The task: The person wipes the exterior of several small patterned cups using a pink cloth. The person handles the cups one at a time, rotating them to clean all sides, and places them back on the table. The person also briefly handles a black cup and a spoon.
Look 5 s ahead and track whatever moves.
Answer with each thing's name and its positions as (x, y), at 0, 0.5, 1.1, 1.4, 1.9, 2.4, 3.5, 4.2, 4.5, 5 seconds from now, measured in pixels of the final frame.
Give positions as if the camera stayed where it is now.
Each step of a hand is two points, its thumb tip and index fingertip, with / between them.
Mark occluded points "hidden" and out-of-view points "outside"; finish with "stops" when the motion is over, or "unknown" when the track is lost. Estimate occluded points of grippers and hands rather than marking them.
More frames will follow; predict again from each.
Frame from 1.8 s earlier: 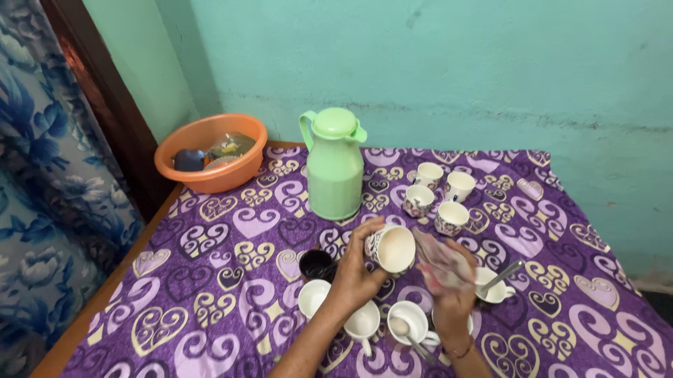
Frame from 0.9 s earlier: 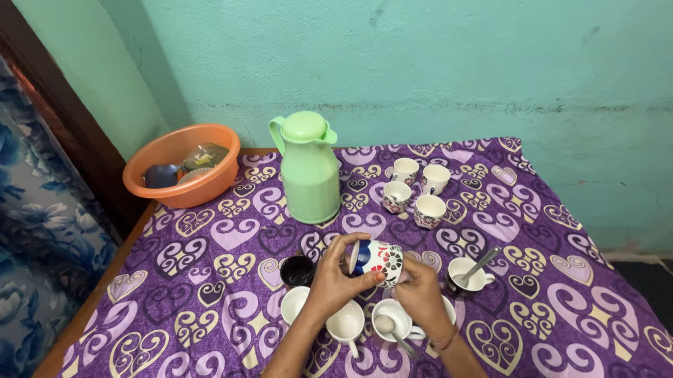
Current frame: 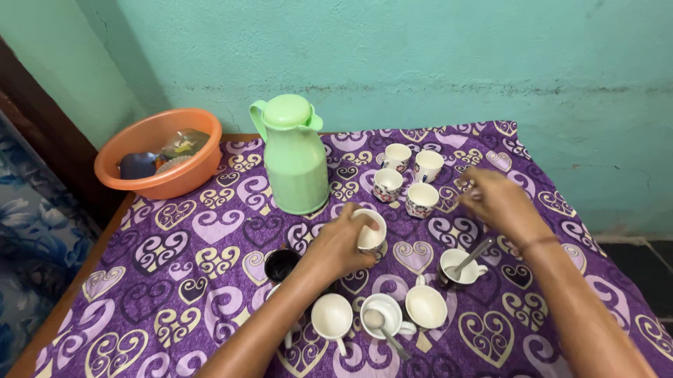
pink cloth: (466, 189) (456, 187) (466, 188) (475, 200) (498, 234) (489, 295) (408, 280) (394, 288) (387, 289) (381, 266)
small patterned cup with blue base: (368, 231) (391, 227) (392, 232) (393, 232) (389, 228) (378, 232) (362, 239) (362, 239) hidden hidden
small dark floral patterned cup: (422, 200) (435, 191) (444, 186) (438, 189) (431, 195) stops
white mug with colorful print: (331, 317) (331, 317) (331, 317) (331, 317) (331, 317) (331, 317) (372, 268) (362, 265) (364, 245) (370, 227)
left hand: (372, 258)/(372, 229) (388, 257)/(379, 237) (391, 248)/(385, 229) (371, 202)/(361, 192) (376, 241)/(379, 229) (363, 240)/(368, 225) (352, 305)/(352, 289) (354, 272)/(358, 249) (347, 252)/(346, 234) (355, 246)/(356, 232)
right hand: (454, 199)/(463, 184) (453, 203)/(445, 197) (457, 199)/(454, 191) (448, 202)/(445, 194) (474, 233)/(475, 227) (479, 307)/(479, 285) (402, 286)/(400, 262) (386, 295)/(386, 283) (364, 300)/(374, 289) (376, 284)/(375, 260)

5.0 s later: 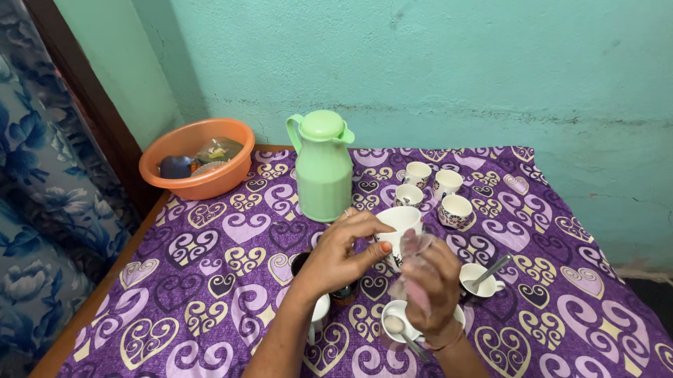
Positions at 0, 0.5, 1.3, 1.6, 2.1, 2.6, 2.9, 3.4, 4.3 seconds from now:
pink cloth: (414, 268) (414, 260) (436, 234) (438, 232) (435, 232) (432, 232) (418, 237) (427, 241) (422, 237)
white mug with colorful print: (400, 234) (401, 231) (408, 245) (409, 234) (405, 241) (406, 245) (396, 241) stops
left hand: (392, 248)/(391, 235) (394, 253)/(394, 239) (392, 251)/(398, 243) (395, 253)/(399, 223) (395, 254)/(393, 233) (397, 256)/(395, 236) (394, 257)/(396, 237) (392, 255)/(394, 236) (402, 262)/(404, 238)
right hand: (409, 284)/(409, 262) (412, 279)/(413, 255) (438, 242)/(427, 212) (417, 244)/(435, 216) (440, 239)/(430, 215) (435, 229)/(419, 208) (413, 249)/(412, 224) (424, 247)/(420, 219) (420, 247)/(421, 225)

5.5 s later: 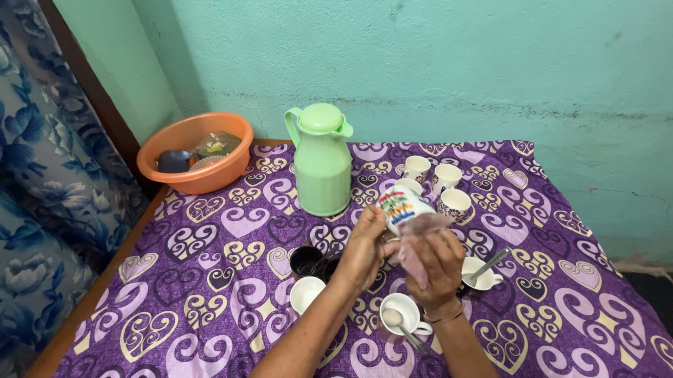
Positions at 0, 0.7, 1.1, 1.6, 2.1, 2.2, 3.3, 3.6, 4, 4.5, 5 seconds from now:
pink cloth: (417, 245) (425, 240) (404, 252) (422, 225) (435, 211) (434, 215) (402, 213) (399, 225) (408, 238) (416, 217) (431, 216)
white mug with colorful print: (403, 210) (400, 212) (387, 209) (365, 211) (394, 250) (397, 252) (371, 244) (365, 256) (365, 256) (390, 255) (387, 247)
left hand: (380, 208)/(393, 208) (375, 207)/(386, 197) (380, 208)/(373, 198) (381, 224)/(360, 186) (395, 258)/(404, 211) (397, 259)/(410, 213) (375, 253)/(378, 203) (349, 257)/(391, 218) (353, 258)/(388, 221) (386, 263)/(407, 220) (387, 263)/(389, 205)
right hand: (416, 253)/(413, 236) (422, 244)/(431, 225) (397, 257)/(401, 244) (443, 221)/(441, 208) (466, 220)/(445, 201) (462, 223)/(441, 206) (443, 247)/(436, 235) (427, 221)/(419, 202) (406, 239)/(398, 227) (434, 223)/(415, 204) (435, 226)/(438, 213)

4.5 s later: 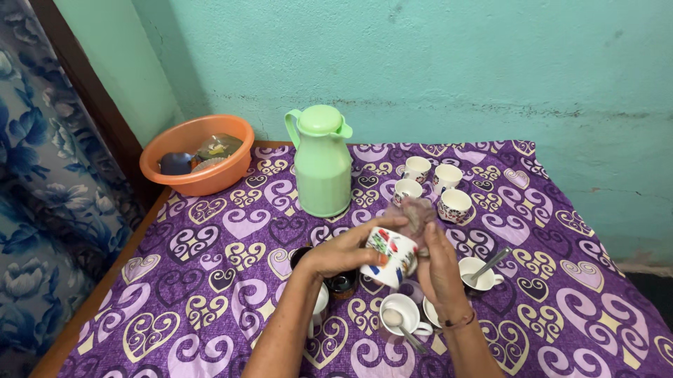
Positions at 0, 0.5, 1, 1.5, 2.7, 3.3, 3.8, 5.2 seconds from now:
pink cloth: (413, 218) (429, 217) (427, 211) (437, 211) (417, 223) (423, 228) (414, 225) (416, 229)
white mug with colorful print: (388, 256) (384, 248) (397, 235) (406, 229) (388, 205) (393, 217) (388, 211) (378, 203)
left hand: (384, 264)/(405, 221) (384, 264)/(387, 206) (402, 262)/(391, 201) (409, 251)/(398, 197) (403, 221)/(372, 182) (404, 239)/(382, 188) (402, 221)/(375, 181) (387, 213)/(362, 182)
right hand: (431, 224)/(413, 206) (433, 228)/(436, 214) (433, 232)/(434, 206) (441, 230)/(439, 210) (412, 235)/(412, 218) (421, 232)/(415, 220) (406, 236)/(411, 213) (426, 237)/(419, 216)

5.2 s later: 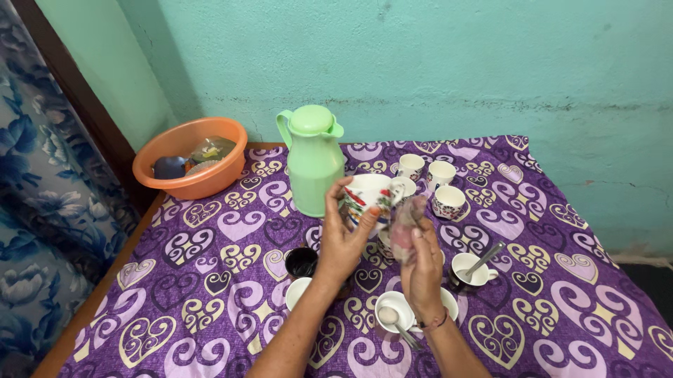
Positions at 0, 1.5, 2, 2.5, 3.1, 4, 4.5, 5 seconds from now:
pink cloth: (407, 226) (424, 219) (442, 206) (404, 202) (415, 254) (412, 251) (411, 249) hidden
white mug with colorful print: (367, 201) (391, 216) (413, 226) (415, 234) (386, 235) stops
left hand: (376, 210)/(350, 179) (384, 211)/(376, 189) (422, 248)/(391, 200) (411, 263)/(404, 204) (391, 244)/(381, 207) (386, 243)/(385, 211) stops
right hand: (416, 233)/(410, 213) (421, 235)/(430, 208) (449, 227)/(439, 200) (430, 223)/(409, 214) (401, 263)/(389, 236) (397, 249)/(393, 234) (393, 250)/(391, 232) (390, 250)/(389, 231)

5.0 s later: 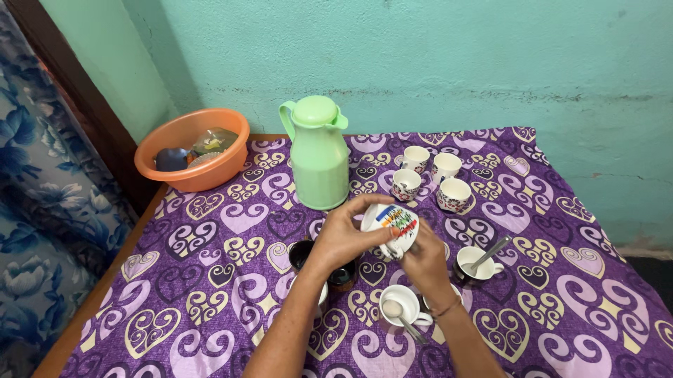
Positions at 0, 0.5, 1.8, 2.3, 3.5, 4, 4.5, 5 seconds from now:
pink cloth: hidden hidden (411, 261) (422, 247) (541, 238) (522, 248) (531, 262) (495, 291)
white mug with colorful print: (391, 228) (392, 230) (392, 230) (392, 219) (538, 231) (516, 241) (523, 242) (523, 242)
left hand: (392, 235)/(390, 206) (395, 237)/(391, 205) (396, 236)/(391, 203) (392, 220)/(385, 196) (478, 294)/(468, 279) (482, 290)/(465, 274) (389, 243)/(395, 234) (391, 246)/(397, 245)
right hand: (395, 246)/(394, 227) (398, 242)/(397, 228) (405, 240)/(399, 230) (421, 235)/(413, 224) (543, 249)/(544, 231) (522, 257)/(522, 236) (515, 270)/(527, 253) (499, 294)/(494, 280)

